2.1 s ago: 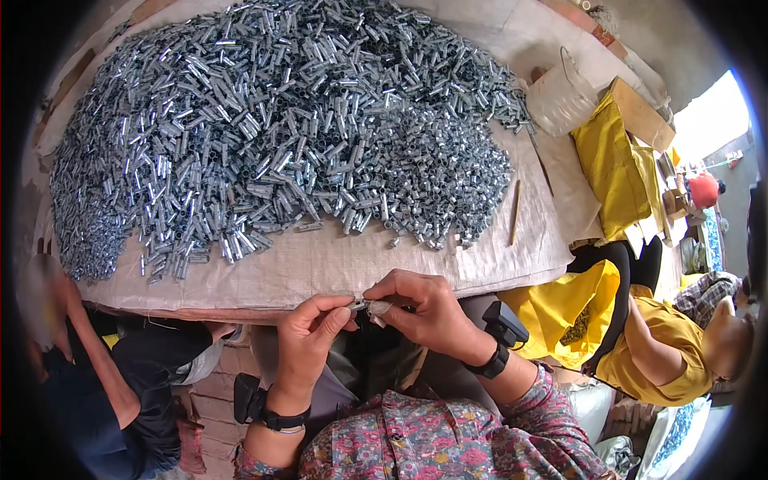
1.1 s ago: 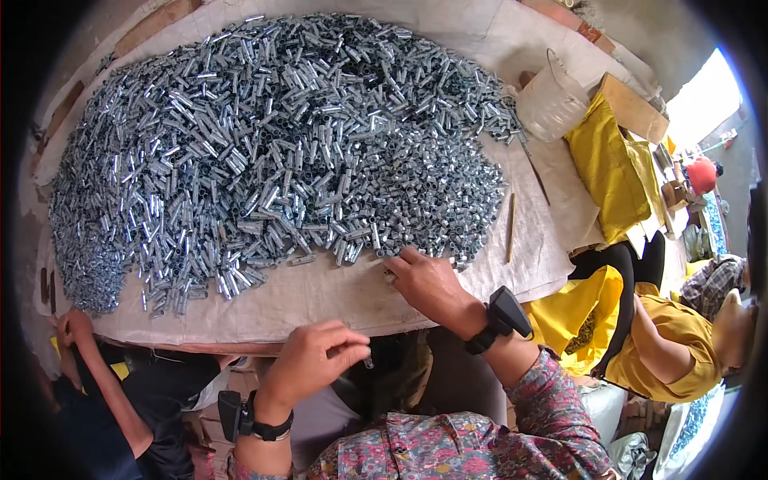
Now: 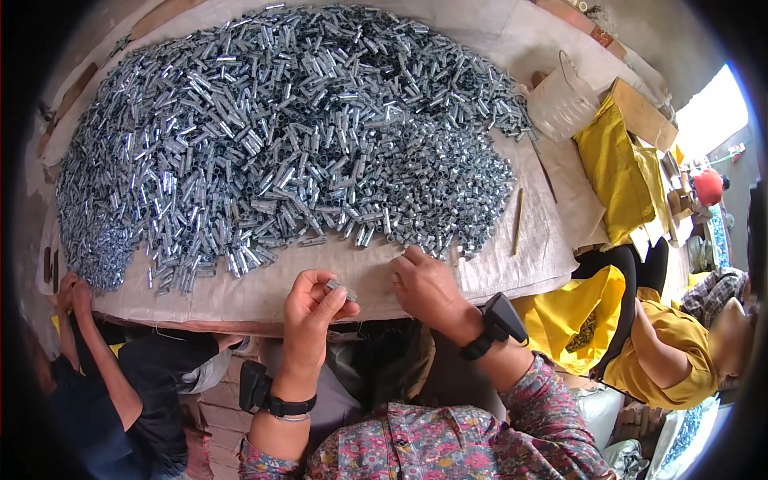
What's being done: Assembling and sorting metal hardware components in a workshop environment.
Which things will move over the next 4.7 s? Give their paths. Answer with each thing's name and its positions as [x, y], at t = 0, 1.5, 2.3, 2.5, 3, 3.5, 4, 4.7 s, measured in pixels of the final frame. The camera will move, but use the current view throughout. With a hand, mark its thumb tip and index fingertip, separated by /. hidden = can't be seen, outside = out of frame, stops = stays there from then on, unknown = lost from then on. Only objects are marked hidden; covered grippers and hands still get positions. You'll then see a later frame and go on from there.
silver metal anchor sleeve: hidden hidden [356, 255] [355, 265] [372, 294] [380, 313] [395, 350] hidden
small metal cone nut: hidden hidden hidden hidden [388, 297] [391, 314] [404, 352] hidden
left hand: [340, 290]/[334, 276] [376, 280]/[369, 275] [353, 267]/[348, 256] [356, 278]/[355, 257] [357, 286]/[352, 283] [368, 310]/[368, 304] [384, 339]/[388, 338] [370, 268]/[369, 257]
right hand: [400, 279]/[397, 267] [423, 258]/[424, 249] [434, 261]/[429, 254] [433, 263]/[428, 254] [398, 305]/[389, 288] [399, 320]/[392, 309] [407, 355]/[395, 344] [440, 267]/[437, 259]

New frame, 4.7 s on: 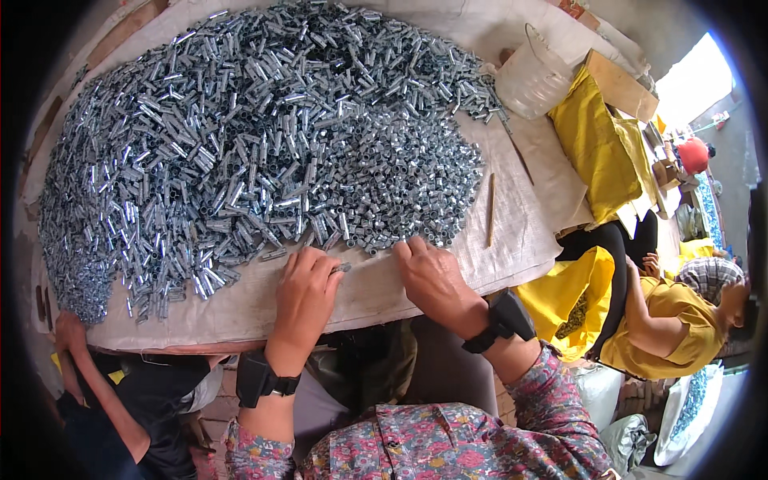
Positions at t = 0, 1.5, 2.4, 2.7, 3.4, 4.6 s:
silver metal anchor sleeve: [340, 268] [354, 332] hidden hidden hidden hidden
silver metal anchor sleeve: hidden hidden hidden hidden [344, 307] [347, 343]
left hand: [335, 275]/[333, 264] [344, 336]/[346, 325] [341, 292]/[337, 281] [336, 250]/[330, 240] [328, 303]/[326, 300] [337, 318]/[334, 303]
right hand: [410, 266]/[406, 258] [371, 338]/[368, 324] [377, 263]/[383, 255] [372, 259]/[378, 252] [366, 318]/[355, 299] [364, 243]/[358, 226]

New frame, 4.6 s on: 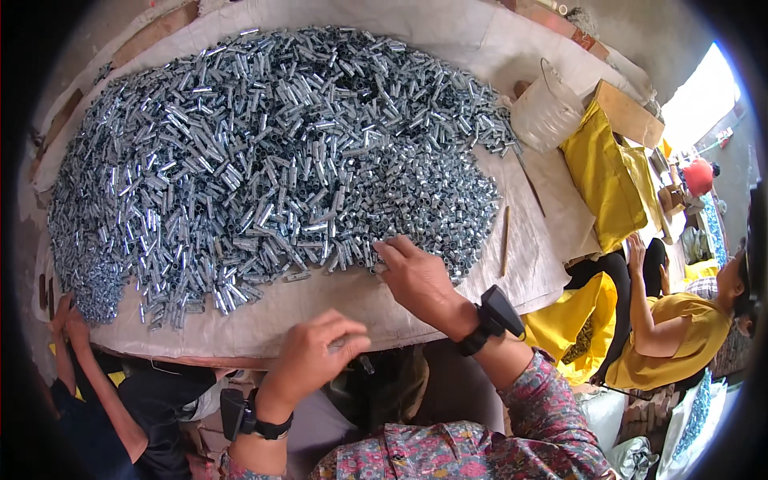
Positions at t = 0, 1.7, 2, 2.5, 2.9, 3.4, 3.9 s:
silver metal anchor sleeve: hidden [356, 343] [370, 364] [375, 375] [375, 391] hidden hidden
small metal cone nut: hidden [378, 342] [380, 361] [384, 376] [385, 392] hidden hidden
left hand: [358, 340]/[356, 325] [356, 355]/[351, 339] [360, 369]/[363, 356] [364, 375]/[368, 366] [367, 383]/[371, 379] [317, 324]/[314, 312] [330, 331]/[330, 315]
right hand: [386, 270]/[381, 253] [389, 348]/[380, 335] [389, 368]/[381, 352] [396, 383]/[384, 368] [390, 390]/[379, 380] [402, 292]/[396, 283] [389, 339]/[381, 323]

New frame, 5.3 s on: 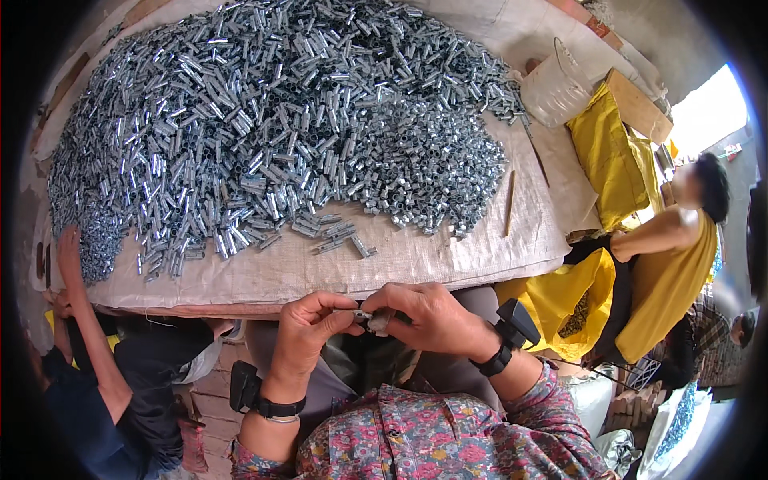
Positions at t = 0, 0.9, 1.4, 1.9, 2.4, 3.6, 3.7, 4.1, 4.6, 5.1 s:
silver metal anchor sleeve: [329, 246] [329, 246] [329, 246] [331, 249] [337, 282] [377, 326] [367, 317] hidden hidden hidden
silver metal anchor sleeve: [359, 246] [359, 246] [359, 246] [359, 246] [359, 246] [359, 246] [359, 246] [356, 252] [352, 261] [363, 283]
small metal cone nut: hidden hidden hidden [388, 256] [357, 293] [383, 330] [377, 322] hidden hidden hidden
left hand: [349, 314]/[351, 305] [341, 299]/[350, 304] [363, 322]/[360, 318] [327, 257]/[326, 243] [338, 284]/[331, 267] [365, 319]/[367, 317] [371, 321]/[369, 316] [368, 262]/[363, 249] [343, 263]/[348, 257] [341, 280]/[353, 276]
right hand: [383, 325]/[369, 308] [376, 315]/[360, 296] [391, 264]/[380, 247] [394, 265]/[390, 251] [372, 306]/[366, 289] [385, 328]/[381, 317] [400, 280]/[398, 265] [402, 236]/[403, 229] [403, 235]/[401, 224] [389, 282]/[379, 269]

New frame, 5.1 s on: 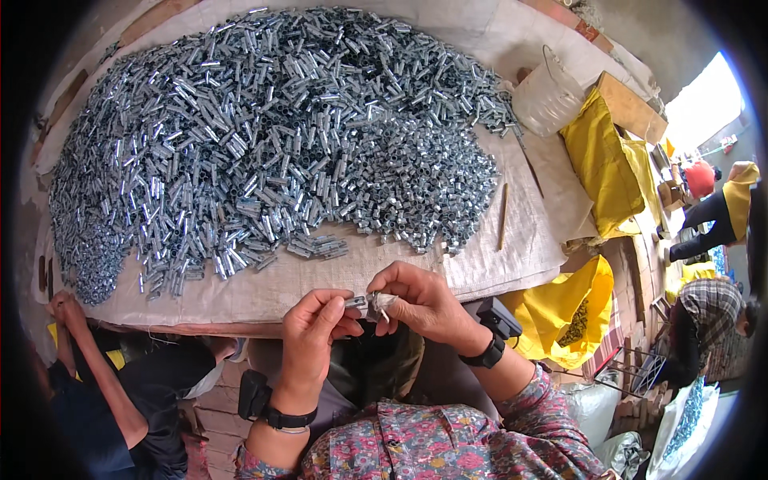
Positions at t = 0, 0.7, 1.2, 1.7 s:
small metal cone nut: [371, 299] [377, 310] [363, 316] hidden
left hand: [335, 299]/[347, 295] [351, 311]/[358, 306] [348, 313]/[353, 314] [322, 262]/[324, 248]
right hand: [381, 301]/[371, 289] [383, 308]/[377, 302] [394, 285]/[396, 282] [404, 257]/[405, 249]

